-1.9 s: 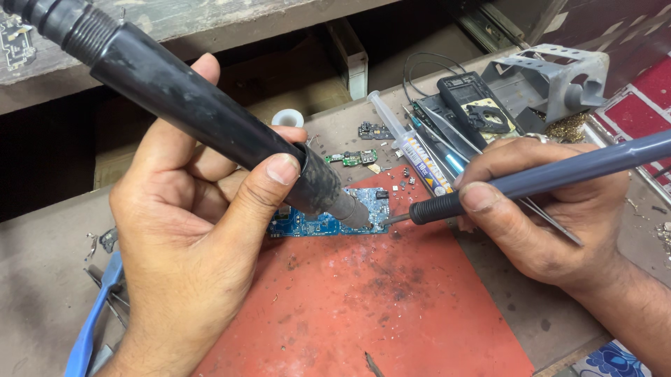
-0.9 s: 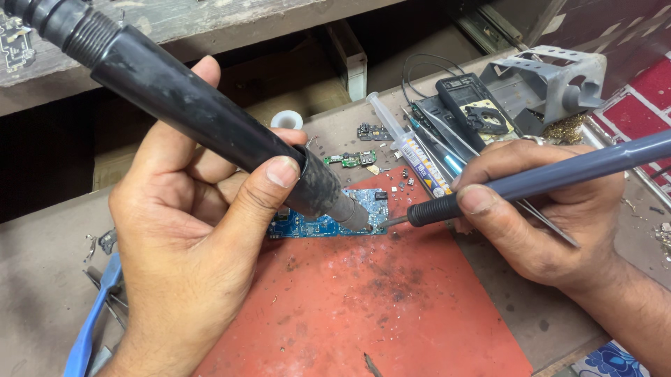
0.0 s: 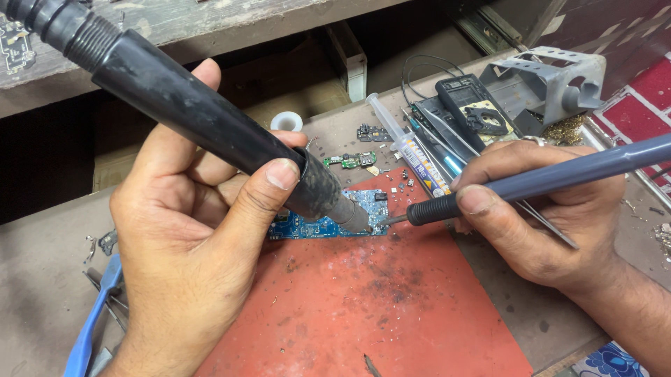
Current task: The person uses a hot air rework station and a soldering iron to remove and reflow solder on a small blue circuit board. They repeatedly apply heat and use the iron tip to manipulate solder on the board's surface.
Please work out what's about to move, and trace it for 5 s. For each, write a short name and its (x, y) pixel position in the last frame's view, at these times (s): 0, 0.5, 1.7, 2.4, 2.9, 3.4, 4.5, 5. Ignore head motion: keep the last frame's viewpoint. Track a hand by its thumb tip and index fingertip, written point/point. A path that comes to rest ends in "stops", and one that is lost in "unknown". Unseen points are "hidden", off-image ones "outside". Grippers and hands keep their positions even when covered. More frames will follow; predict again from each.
left hand: (280, 166)/(213, 70) (279, 161)/(209, 66) (273, 167)/(204, 72) (278, 166)/(208, 72) (274, 167)/(199, 71) (284, 167)/(208, 73) stops
right hand: (470, 189)/(467, 191) (473, 184)/(470, 187) (479, 177)/(476, 182) (473, 180)/(471, 185) stops

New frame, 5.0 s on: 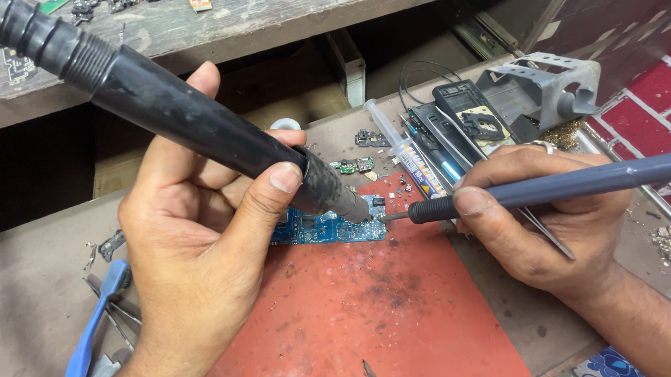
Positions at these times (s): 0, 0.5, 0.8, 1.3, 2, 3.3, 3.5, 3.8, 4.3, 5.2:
black hot air gun: (200, 124) (199, 124) (200, 124) (200, 123) (201, 124) (200, 122) (197, 120) (192, 123) (190, 128) (191, 137)
blue-grey soldering iron: (540, 191) (542, 187) (541, 186) (542, 186) (542, 186) (542, 182) (544, 184) (545, 178) (546, 174) (544, 171)
metal tweezers: (527, 214) (531, 210) (528, 210) (531, 210) (529, 210) (530, 207) (531, 209) (532, 203) (534, 202) (537, 197)
left hand: (283, 170)/(212, 76) (281, 171)/(210, 76) (283, 170)/(211, 75) (283, 171)/(210, 76) (284, 172)/(212, 76) (282, 172)/(211, 78) (283, 169)/(206, 71) (281, 168)/(196, 72) (274, 167)/(188, 75) (284, 173)/(196, 78)
right hand: (468, 187)/(467, 190) (474, 183)/(473, 189) (473, 182)/(473, 188) (474, 183)/(472, 189) (474, 184)/(474, 190) (474, 179)/(473, 187) (476, 180)/(473, 187) (486, 172)/(480, 179) (493, 168)/(482, 178) (494, 165)/(484, 172)

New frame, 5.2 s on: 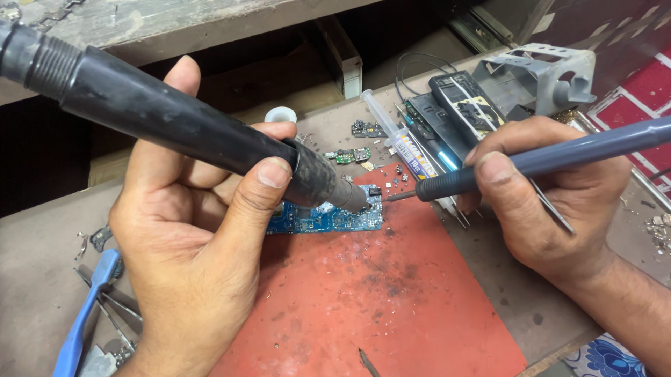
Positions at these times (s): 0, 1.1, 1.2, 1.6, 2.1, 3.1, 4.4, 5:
black hot air gun: (183, 125) (191, 118) (192, 119) (195, 119) (196, 123) (194, 122) (199, 129) (198, 130)
blue-grey soldering iron: (540, 160) (527, 172) (525, 172) (524, 174) (528, 175) (534, 176) (536, 180) (536, 181)
metal tweezers: (533, 186) (531, 198) (535, 197) (530, 199) (534, 198) (532, 201) stops
left hand: (278, 162)/(188, 64) (278, 158)/(188, 60) (277, 163)/(190, 67) (278, 159)/(191, 63) (281, 165)/(192, 68) (280, 167)/(191, 69) (284, 172)/(197, 77) (284, 173)/(199, 76)
right hand: (490, 155)/(480, 162) (488, 166)/(481, 170) (491, 163)/(484, 169) (484, 164)/(479, 168) (485, 165)/(482, 172) (482, 170)/(477, 173) stops

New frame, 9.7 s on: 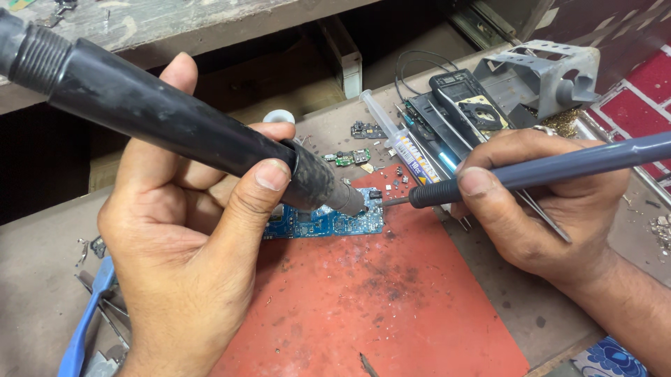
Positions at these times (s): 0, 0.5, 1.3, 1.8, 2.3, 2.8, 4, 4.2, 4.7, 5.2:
black hot air gun: (186, 123) (183, 121) (183, 123) (185, 124) (185, 122) (188, 122) (167, 127) (155, 129) (159, 137) (160, 126)
left hand: (273, 165)/(185, 67) (269, 166)/(181, 67) (270, 164)/(181, 67) (274, 162)/(184, 62) (275, 160)/(185, 60) (277, 167)/(188, 69) (259, 165)/(164, 68) (250, 160)/(151, 60) (251, 166)/(159, 68) (253, 164)/(165, 66)

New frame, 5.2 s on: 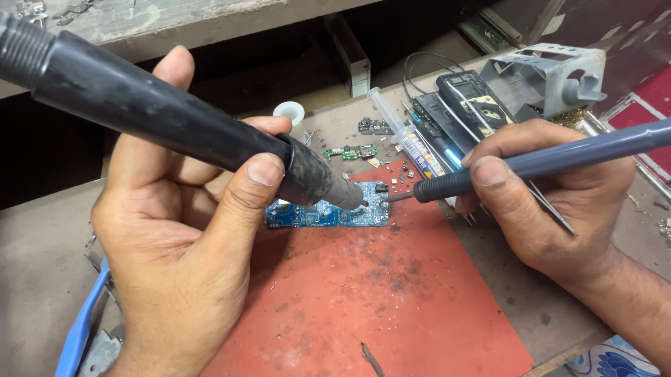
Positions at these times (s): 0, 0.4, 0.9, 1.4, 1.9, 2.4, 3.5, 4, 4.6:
blue-grey soldering iron: (540, 163) (537, 162) (536, 163) (529, 164) (528, 164) (529, 164) (521, 164) (523, 165) (527, 166)
left hand: (267, 159)/(184, 61) (272, 158)/(184, 58) (268, 155)/(180, 56) (268, 157)/(181, 59) (268, 151)/(182, 54) (268, 156)/(182, 59) (274, 149)/(194, 51) (269, 155)/(184, 60) (270, 158)/(185, 62)

